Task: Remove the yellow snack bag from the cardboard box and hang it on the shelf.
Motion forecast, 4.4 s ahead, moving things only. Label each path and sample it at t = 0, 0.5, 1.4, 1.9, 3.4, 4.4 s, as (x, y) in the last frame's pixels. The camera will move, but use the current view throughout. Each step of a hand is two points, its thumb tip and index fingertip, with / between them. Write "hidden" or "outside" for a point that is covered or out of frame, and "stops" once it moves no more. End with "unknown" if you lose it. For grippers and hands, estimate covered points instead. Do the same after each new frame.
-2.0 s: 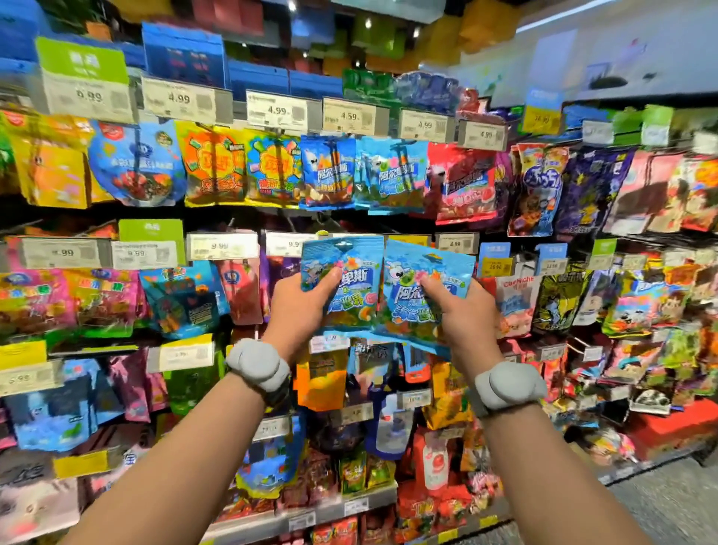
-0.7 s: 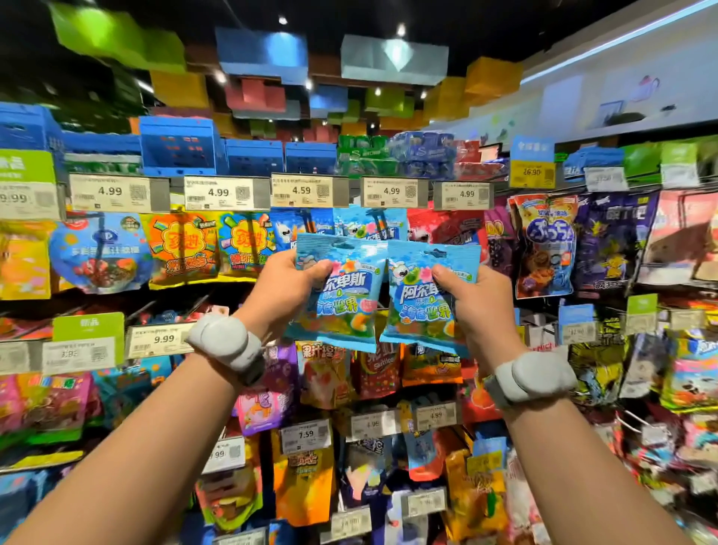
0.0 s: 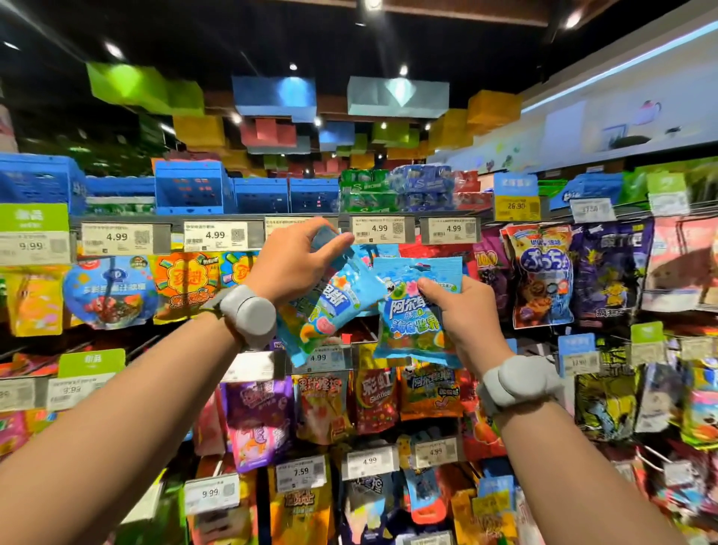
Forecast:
light blue candy bag: (417, 309) (429, 300) (403, 285) (382, 270) (373, 268) (346, 271)
light blue candy bag: (328, 299) (329, 293) (310, 288) (314, 283) (319, 286) (345, 306)
left hand: (350, 232)/(338, 242) (367, 235)/(371, 199) (358, 222)/(366, 204) (361, 218)/(365, 209) (361, 225)/(366, 211) (347, 233)/(326, 265)
right hand: (413, 276)/(427, 292) (422, 275)/(422, 282) (405, 259)/(421, 285) (393, 251)/(410, 264) (386, 270)/(390, 292) (367, 291)/(363, 292)

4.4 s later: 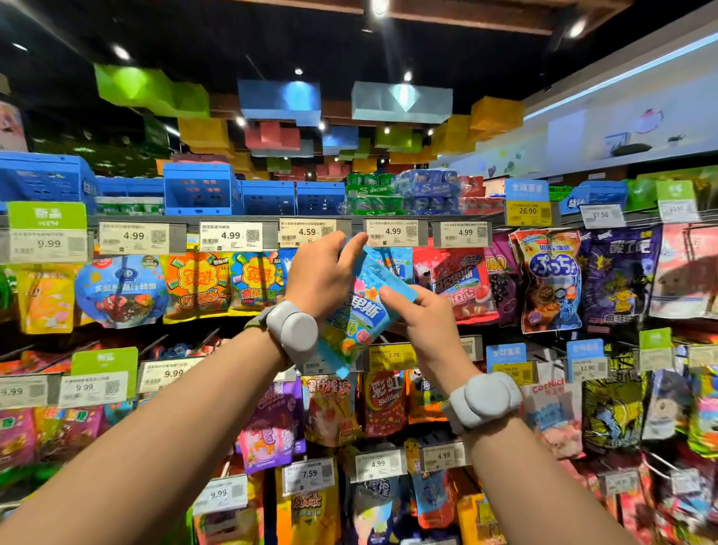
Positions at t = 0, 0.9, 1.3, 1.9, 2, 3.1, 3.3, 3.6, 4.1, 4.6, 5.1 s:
light blue candy bag: (359, 308) (406, 310) (411, 310) (410, 308) (407, 305) (386, 280) (386, 281) (384, 280) (375, 281) stops
left hand: (362, 234)/(341, 267) (383, 231)/(363, 233) (382, 245)/(377, 214) (370, 239)/(365, 239) (372, 239)/(369, 238) (376, 221)/(373, 222) (377, 219)/(374, 220) (376, 222)/(373, 222) (377, 224)/(375, 222) (379, 241)/(375, 231) (344, 270)/(341, 256)
right hand: (381, 293)/(377, 294) (424, 270)/(442, 297) (428, 272)/(429, 292) (423, 270)/(442, 292) (419, 263)/(428, 289) (401, 251)/(413, 260) (403, 251)/(412, 260) (396, 246)/(405, 263) (392, 256)/(403, 277) (388, 266)/(405, 272) (373, 300)/(376, 305)

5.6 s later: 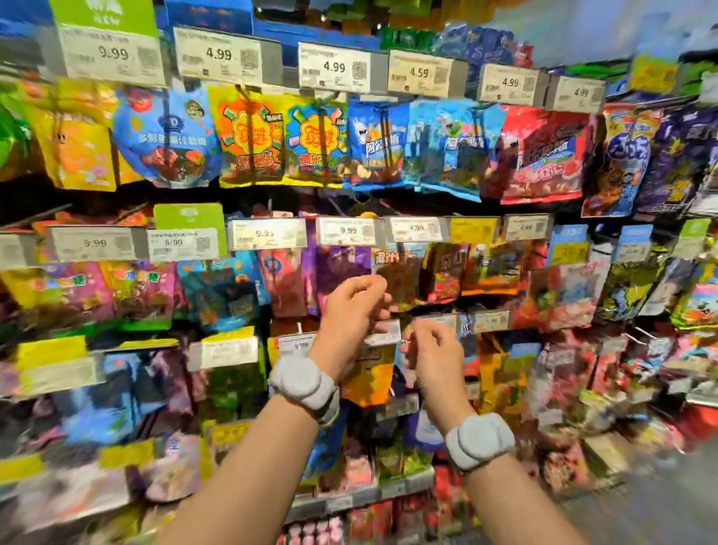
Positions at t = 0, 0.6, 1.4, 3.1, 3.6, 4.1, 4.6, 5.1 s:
left hand: (383, 282)/(386, 283) (348, 462)/(352, 470) outside outside outside outside outside outside
right hand: (417, 321)/(408, 332) (404, 472)/(397, 499) outside outside outside outside outside outside

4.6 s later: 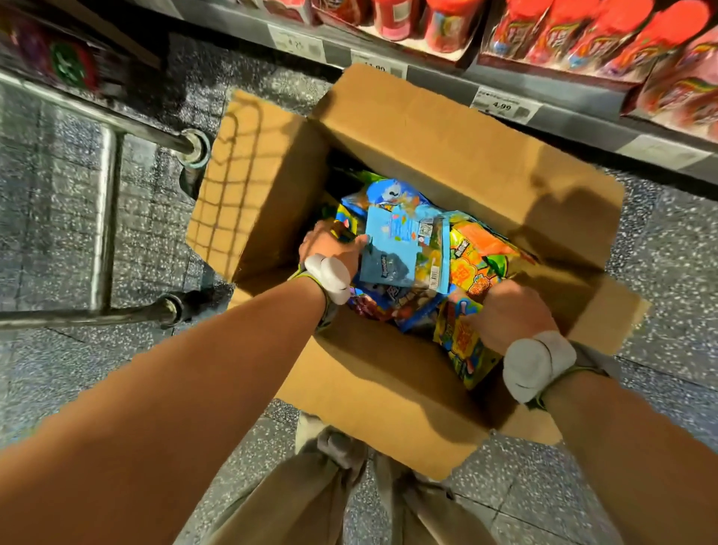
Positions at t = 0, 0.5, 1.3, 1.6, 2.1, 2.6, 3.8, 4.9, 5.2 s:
yellow snack bag: (468, 335) (462, 337) (470, 360) (578, 508) hidden hidden hidden hidden hidden
yellow snack bag: (346, 228) (337, 229) (443, 252) (494, 450) hidden hidden hidden hidden hidden
left hand: (369, 230)/(339, 227) (326, 220)/(327, 226) (400, 326)/(409, 310) (509, 447)/(515, 413) unknown
right hand: (471, 311)/(490, 312) (460, 310)/(470, 324) (462, 313)/(458, 316) (629, 426)/(513, 355) unknown

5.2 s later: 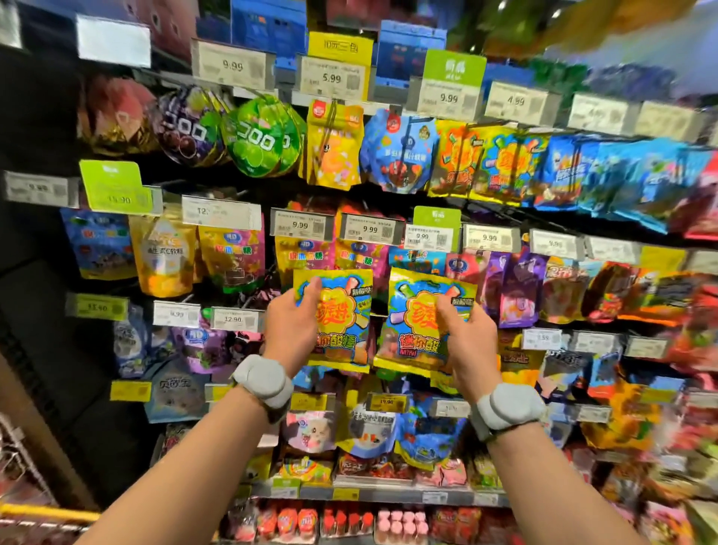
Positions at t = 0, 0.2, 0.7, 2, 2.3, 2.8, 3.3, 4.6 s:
yellow snack bag: (425, 321) (437, 305) (547, 253) (690, 184) (705, 179) (702, 179) (691, 163) (616, 159)
yellow snack bag: (334, 319) (349, 305) (400, 249) (539, 176) (541, 166) (541, 164) (542, 164) (538, 155)
white 4.99 price tag: (597, 115) (597, 115) (597, 115) (597, 115) (597, 115) (597, 115) (609, 108) (613, 104)
left hand: (315, 276)/(309, 311) (328, 255)/(314, 295) (387, 195)/(377, 225) (597, 121)/(600, 82) (599, 120)/(598, 81) (596, 118)/(585, 91) (612, 109)/(594, 85) (611, 98)/(585, 92)
right hand: (437, 296)/(433, 301) (464, 263)/(454, 282) (549, 211)/(551, 244) (634, 157)/(609, 190) (630, 159)/(632, 185) (621, 161)/(628, 186) (599, 159)/(622, 171) (557, 140)/(550, 160)

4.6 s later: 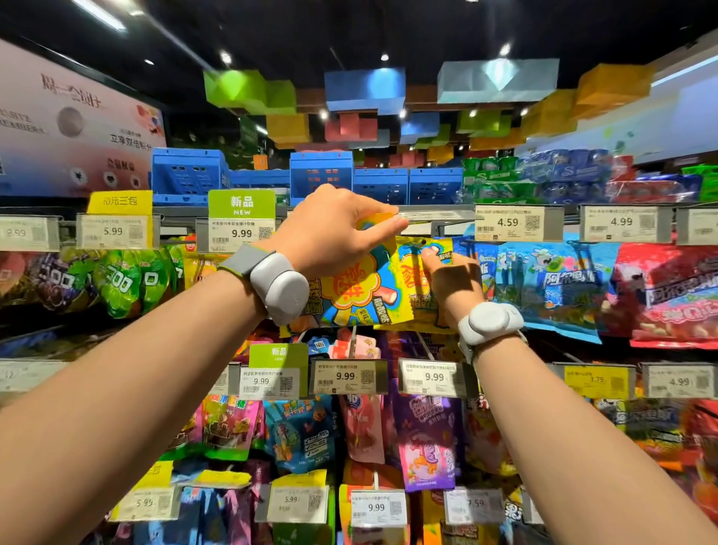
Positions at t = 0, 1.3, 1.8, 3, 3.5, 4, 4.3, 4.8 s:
yellow snack bag: (424, 283) (371, 303) (371, 303) (371, 303) (371, 303) (371, 303) (371, 303) hidden
yellow snack bag: (353, 281) (371, 293) (381, 326) (474, 333) (453, 323) (439, 311) (427, 290) (418, 286)
white 4.99 price tag: (431, 215) (420, 226) (420, 226) (420, 226) (426, 228) (429, 216) stops
left hand: (405, 214)/(397, 206) (397, 219)/(378, 244) (371, 242)/(346, 282) (406, 252)/(398, 217) (392, 250)/(398, 222) (398, 226)/(402, 217) (400, 216)/(402, 213) (398, 217)/(402, 212)
right hand: (422, 248)/(429, 268) (453, 259)/(421, 289) (408, 298)/(396, 310) (488, 284)/(492, 299) (472, 280)/(479, 296) (455, 271)/(451, 277) (444, 258)/(442, 259) (438, 256)/(435, 263)

